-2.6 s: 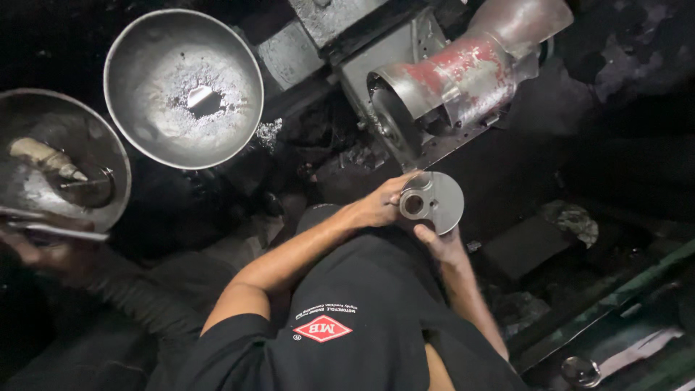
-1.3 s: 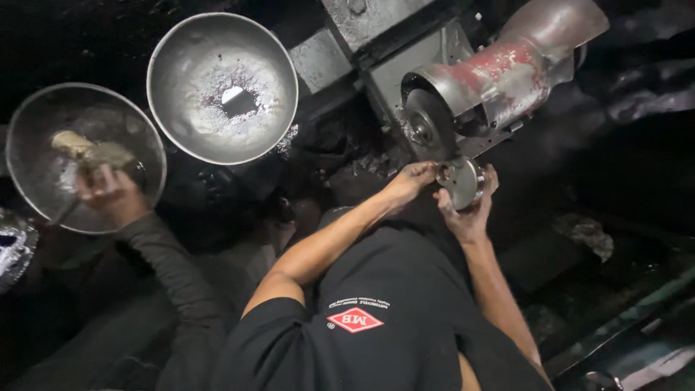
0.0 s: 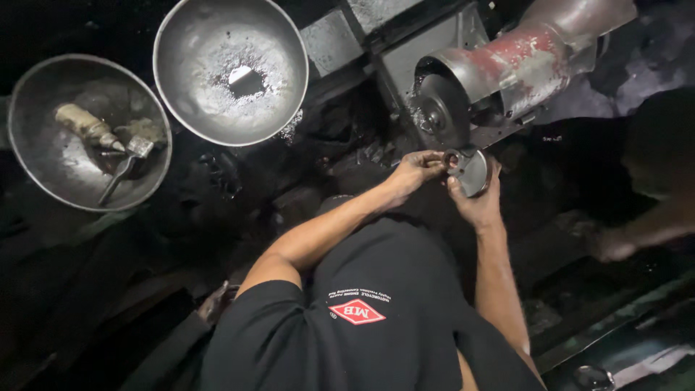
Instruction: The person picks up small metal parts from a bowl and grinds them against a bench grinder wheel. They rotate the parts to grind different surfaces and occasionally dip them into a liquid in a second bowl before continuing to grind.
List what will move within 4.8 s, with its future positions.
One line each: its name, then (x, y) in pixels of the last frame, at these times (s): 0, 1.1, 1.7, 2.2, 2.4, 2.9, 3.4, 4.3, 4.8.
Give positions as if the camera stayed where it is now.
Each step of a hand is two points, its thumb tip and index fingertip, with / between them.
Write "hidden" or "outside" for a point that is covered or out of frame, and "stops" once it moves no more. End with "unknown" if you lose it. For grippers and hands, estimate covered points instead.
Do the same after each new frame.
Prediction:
round steel crankshaft half with shaft: (469, 172) (467, 158) (478, 165) (457, 181) (456, 179) (485, 161) (470, 169) (470, 165) (461, 171)
left hand: (444, 164)/(451, 158) (440, 167)/(448, 161) (448, 166)/(458, 158) (430, 182)/(438, 173) (432, 189)/(439, 179) (456, 171)/(460, 159) (444, 171)/(450, 161) (442, 173)/(442, 170) (438, 174)/(436, 178)
right hand: (452, 179)/(476, 152) (457, 168)/(459, 157) (463, 175)/(477, 152) (453, 194)/(466, 166) (449, 189)/(467, 162) (472, 174)/(497, 148) (459, 184)/(477, 159) (454, 176)/(484, 146) (449, 179)/(478, 151)

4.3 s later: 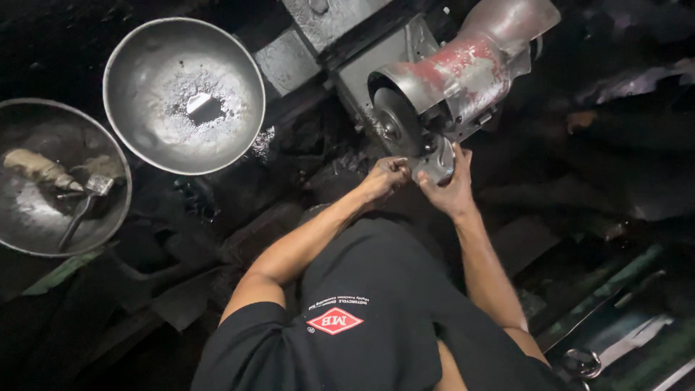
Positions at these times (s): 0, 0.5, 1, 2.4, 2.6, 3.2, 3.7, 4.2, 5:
round steel crankshaft half with shaft: (434, 162) (427, 169) (421, 190) (424, 187) (437, 184) (433, 172) (434, 176) (425, 182) (426, 164)
left hand: (409, 173)/(409, 170) (404, 174)/(404, 179) (397, 198)/(402, 193) (399, 197)/(404, 191) (413, 189)/(418, 176) (414, 174)/(415, 174) (419, 176)/(426, 171) (409, 186)/(416, 171) (403, 176)/(413, 156)
right hand: (419, 175)/(444, 143) (416, 179)/(442, 148) (414, 204)/(427, 174) (419, 198)/(433, 168) (459, 183)/(437, 168) (460, 166)/(427, 162) (463, 175)/(437, 168) (467, 174)/(416, 184) (445, 153)/(430, 182)

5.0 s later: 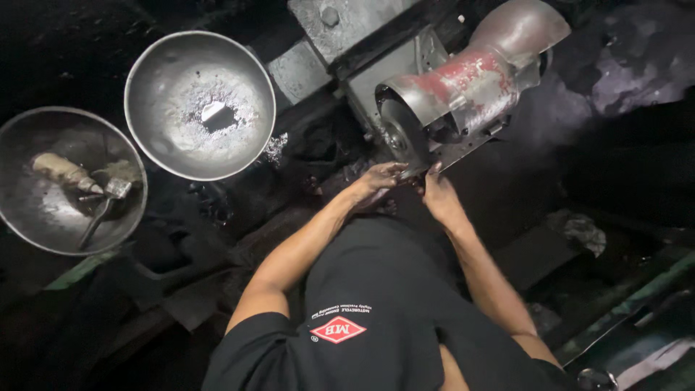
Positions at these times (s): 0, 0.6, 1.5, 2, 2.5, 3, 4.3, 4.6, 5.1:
round steel crankshaft half with shaft: (418, 173) (420, 172) (411, 173) (409, 167) (413, 175) (429, 162) (400, 164) (398, 165) (407, 169)
left hand: (396, 184)/(407, 165) (399, 187)/(411, 167) (396, 179)/(395, 180) (396, 166)/(388, 184) (395, 180)/(394, 179) (411, 166)/(410, 172) (397, 178)/(386, 177) (398, 170)/(385, 173) (412, 166)/(396, 167)
right hand: (436, 162)/(423, 191) (440, 163)/(425, 193) (417, 176)/(412, 188) (416, 175)/(414, 189) (422, 177)/(413, 193) (436, 167)/(432, 180) (416, 166)/(409, 184) (412, 165)/(416, 188) (421, 172)/(422, 189)

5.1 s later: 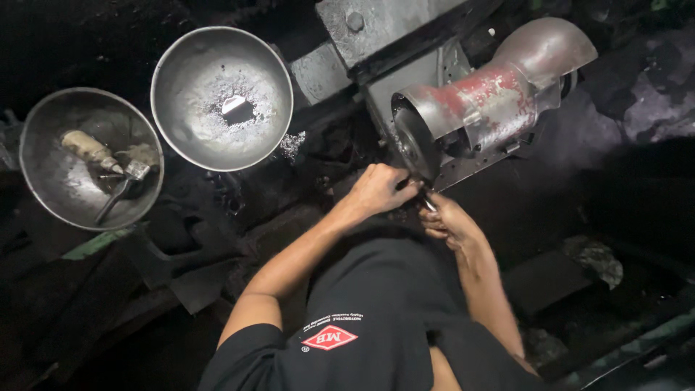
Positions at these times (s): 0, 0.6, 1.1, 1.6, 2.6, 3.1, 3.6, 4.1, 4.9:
round steel crankshaft half with shaft: (414, 186) (402, 188) (402, 186) (403, 179) (413, 190) (400, 182) (397, 185) (410, 184) (383, 178)
left hand: (419, 184)/(402, 183) (398, 208)/(393, 193) (402, 196)/(392, 193) (408, 180)/(396, 180) (411, 192)/(401, 186) (396, 195)/(392, 188) (398, 189)/(392, 186) (397, 198)/(403, 183) (379, 191)/(376, 186)
right hand: (429, 189)/(428, 206) (417, 196)/(410, 212) (418, 192)/(410, 209) (414, 182)/(423, 209) (417, 196)/(409, 206) (416, 187)/(406, 205) (414, 188)/(404, 207) (420, 194)/(410, 216) (403, 180)/(394, 198)

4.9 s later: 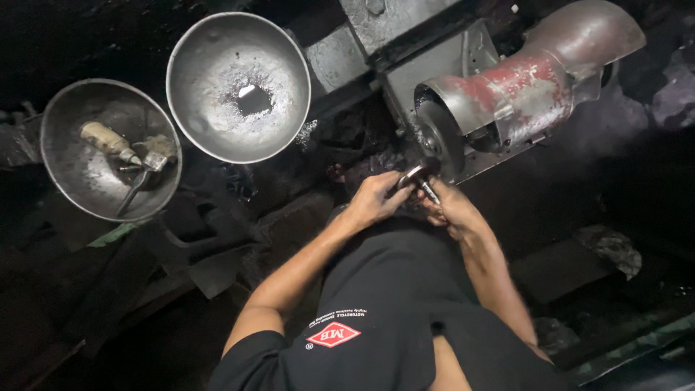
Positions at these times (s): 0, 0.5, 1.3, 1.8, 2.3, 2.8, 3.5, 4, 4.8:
round steel crankshaft half with shaft: (414, 176) (415, 178) (443, 199) (417, 177) (420, 170) (425, 173) (417, 170) (417, 174) (442, 184)
left hand: (410, 190)/(407, 185) (419, 185)/(408, 185) (429, 219)/(436, 195) (414, 188)/(412, 177) (423, 175)/(416, 173) (433, 173)/(420, 173) (413, 191)/(411, 183) (420, 183)/(408, 181) (436, 194)/(425, 183)
right hand: (433, 177)/(423, 197) (437, 179)/(427, 198) (454, 201)/(447, 216) (434, 180)/(423, 200) (434, 173)/(434, 197) (435, 178)/(435, 199) (436, 176)/(428, 194) (436, 178)/(437, 198) (444, 204)/(446, 191)

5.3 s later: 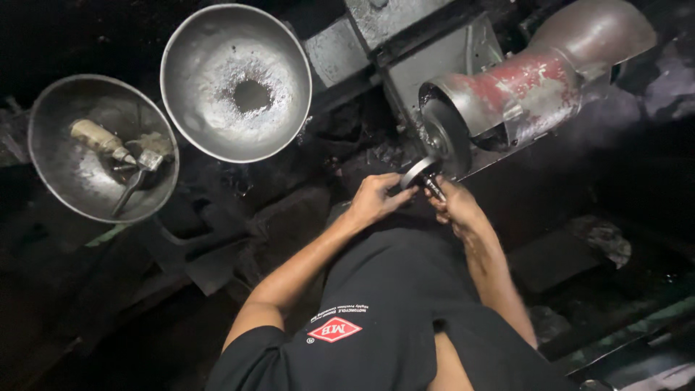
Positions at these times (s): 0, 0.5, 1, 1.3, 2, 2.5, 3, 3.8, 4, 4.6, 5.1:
round steel crankshaft half with shaft: (420, 173) (425, 169) (431, 176) (434, 179) (419, 169) (419, 167) (445, 177) (420, 170) (418, 168) (427, 167) (412, 167)
left hand: (415, 192)/(409, 186) (425, 180)/(414, 177) (436, 181)/(422, 176) (437, 187)/(419, 184) (414, 185)/(407, 182) (424, 173)/(408, 177) (445, 184)/(432, 182) (415, 185)/(409, 179) (417, 178)/(402, 177) (431, 172)/(416, 168) (406, 185)/(404, 164)
right hand: (442, 177)/(430, 194) (443, 177)/(431, 195) (444, 184)/(434, 202) (448, 187)/(439, 202) (436, 177)/(423, 195) (436, 178)/(425, 194) (452, 188)/(439, 207) (438, 175)/(427, 193) (436, 173)/(426, 192) (439, 178)/(429, 194) (431, 173)/(420, 190)

